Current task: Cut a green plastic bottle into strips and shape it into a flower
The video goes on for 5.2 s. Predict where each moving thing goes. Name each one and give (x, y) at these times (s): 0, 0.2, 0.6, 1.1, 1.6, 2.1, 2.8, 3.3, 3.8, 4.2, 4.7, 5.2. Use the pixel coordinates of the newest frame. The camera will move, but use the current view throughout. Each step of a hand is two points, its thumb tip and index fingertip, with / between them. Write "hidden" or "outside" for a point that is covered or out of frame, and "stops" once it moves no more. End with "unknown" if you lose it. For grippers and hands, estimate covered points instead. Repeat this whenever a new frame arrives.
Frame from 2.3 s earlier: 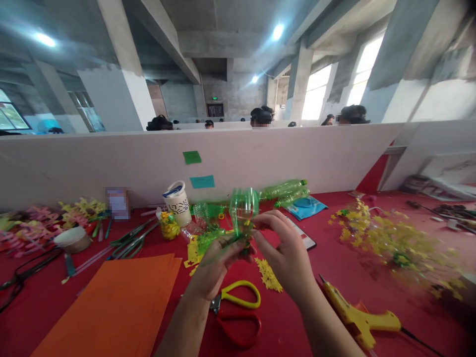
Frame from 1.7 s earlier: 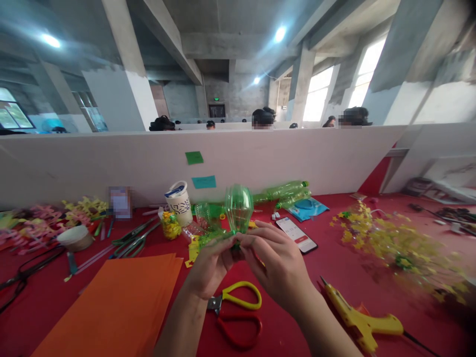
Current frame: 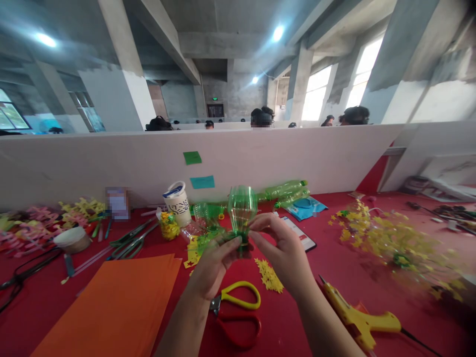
green plastic bottle top cut into strips: (242, 216) (239, 213) (236, 213) (235, 211) (240, 213) (241, 215) (236, 213) (233, 210) (238, 213) stops
left hand: (241, 238)/(246, 234) (236, 234)/(242, 234) (234, 234)/(237, 236) (233, 233)/(235, 233) (237, 234)/(240, 230) (238, 236)/(241, 231) (231, 232)/(234, 233) (231, 232)/(235, 229) (238, 234)/(238, 230) (237, 235)/(238, 231) (232, 233)/(235, 231) (234, 233)/(239, 231)
right hand: (255, 234)/(253, 232) (252, 236)/(246, 238) (246, 243)/(238, 250) (245, 246)/(233, 245) (254, 233)/(245, 224) (255, 230)/(250, 221) (246, 242)/(241, 247) (251, 238)/(237, 236) (255, 232)/(245, 223) (253, 236)/(251, 238) (245, 244)/(239, 252) (254, 236)/(240, 229)

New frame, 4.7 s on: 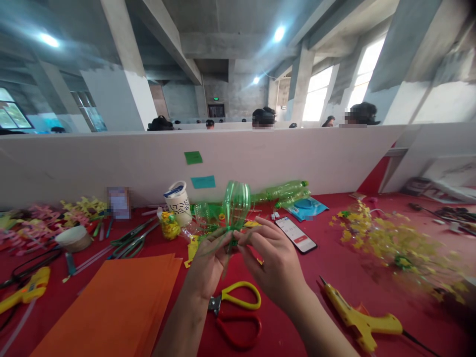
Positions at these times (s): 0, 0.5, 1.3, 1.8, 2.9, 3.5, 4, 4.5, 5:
green plastic bottle top cut into strips: (237, 212) (238, 212) (245, 214) (239, 213) (246, 217) (239, 213) (237, 212) (234, 215) (247, 224)
left hand: (233, 233)/(236, 231) (235, 233)/(240, 231) (242, 238)/(244, 233) (236, 234)/(238, 235) (245, 240)/(247, 235) (234, 233)/(237, 235) (235, 233)/(238, 231) (239, 238)/(241, 230) (249, 246)/(254, 241)
right hand: (246, 244)/(240, 252) (256, 236)/(241, 229) (252, 235)/(252, 234) (245, 244)/(238, 250) (262, 231)/(255, 224) (250, 243)/(240, 248) (251, 243)/(238, 241) (277, 229)/(268, 228) (272, 232)/(266, 234)

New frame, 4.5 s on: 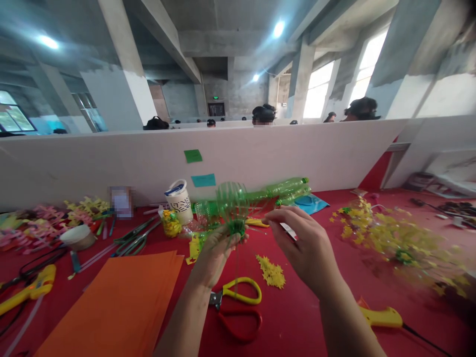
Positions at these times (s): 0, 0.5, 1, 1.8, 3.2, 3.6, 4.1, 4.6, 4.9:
green plastic bottle top cut into strips: (234, 211) (246, 220) (252, 221) (251, 221) (249, 220) (247, 219) (242, 216) (243, 215) (238, 213)
left hand: (238, 234)/(240, 226) (248, 242)/(253, 237) (248, 241)/(253, 237) (245, 241)/(247, 236) (245, 240)/(248, 234) (244, 239)/(247, 233) (237, 234)/(240, 231) (237, 233)/(239, 230) (235, 237)/(239, 226)
right hand: (275, 224)/(266, 224) (270, 228)/(264, 229) (275, 224)/(270, 224) (266, 227)/(264, 228) (265, 225)/(259, 221) (263, 227)/(256, 221) (254, 237)/(249, 242) (252, 240)/(250, 249) (258, 249)/(249, 246)

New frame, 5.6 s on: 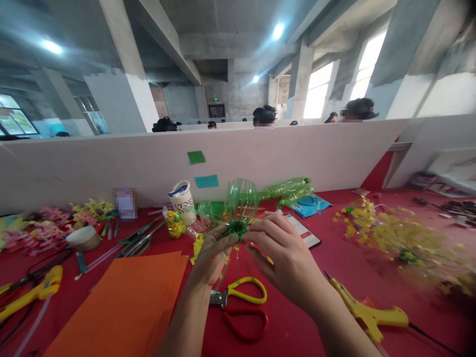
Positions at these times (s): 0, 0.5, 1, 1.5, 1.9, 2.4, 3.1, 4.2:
green plastic bottle top cut into strips: (240, 210) (235, 211) (236, 218) (235, 241) stops
left hand: (238, 234)/(240, 226) (232, 228)/(232, 223) (241, 238)/(239, 239) (237, 261)/(235, 256) (237, 259)/(235, 255) (237, 260)/(236, 255) (237, 259)/(236, 255) (238, 260)/(239, 257)
right hand: (254, 246)/(242, 243) (243, 240)/(233, 236) (242, 251)/(233, 247) (247, 253)/(241, 255) (246, 250)/(242, 250) (243, 253)/(243, 256) (243, 258)/(244, 263) (250, 249)/(246, 248)

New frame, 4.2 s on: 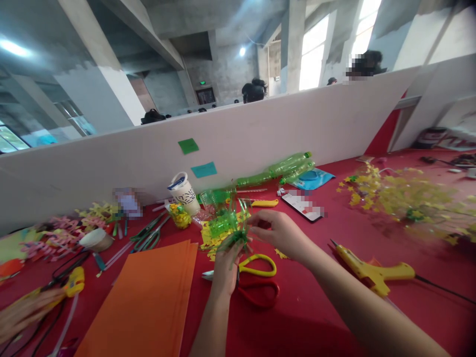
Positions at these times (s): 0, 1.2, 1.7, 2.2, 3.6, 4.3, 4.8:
left hand: (243, 241)/(244, 238) (239, 241)/(236, 235) (242, 240)/(242, 240) (240, 239)/(241, 239) (240, 240)/(240, 238) (237, 239)/(237, 236) (236, 240)/(234, 237)
right hand: (253, 229)/(249, 229) (248, 243)/(246, 244) (255, 226)/(248, 227) (250, 231)/(251, 232) (255, 226)/(247, 226) (248, 236)/(247, 239) (246, 238)/(252, 246)

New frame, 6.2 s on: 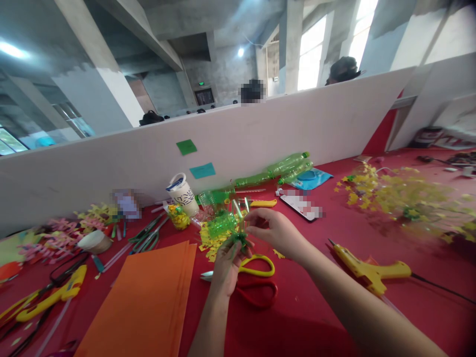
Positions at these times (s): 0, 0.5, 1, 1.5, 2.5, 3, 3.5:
left hand: (241, 241)/(245, 241) (238, 241)/(242, 240) (236, 241)/(237, 239) (232, 240)/(233, 238) (237, 244)/(236, 243) (234, 246)/(238, 244) (236, 247)/(242, 245)
right hand: (250, 229)/(245, 223) (246, 232)/(246, 226) (250, 238)/(249, 238) (247, 243)/(245, 244) (247, 246)/(245, 248) (250, 233)/(245, 234) (250, 231)/(243, 216)

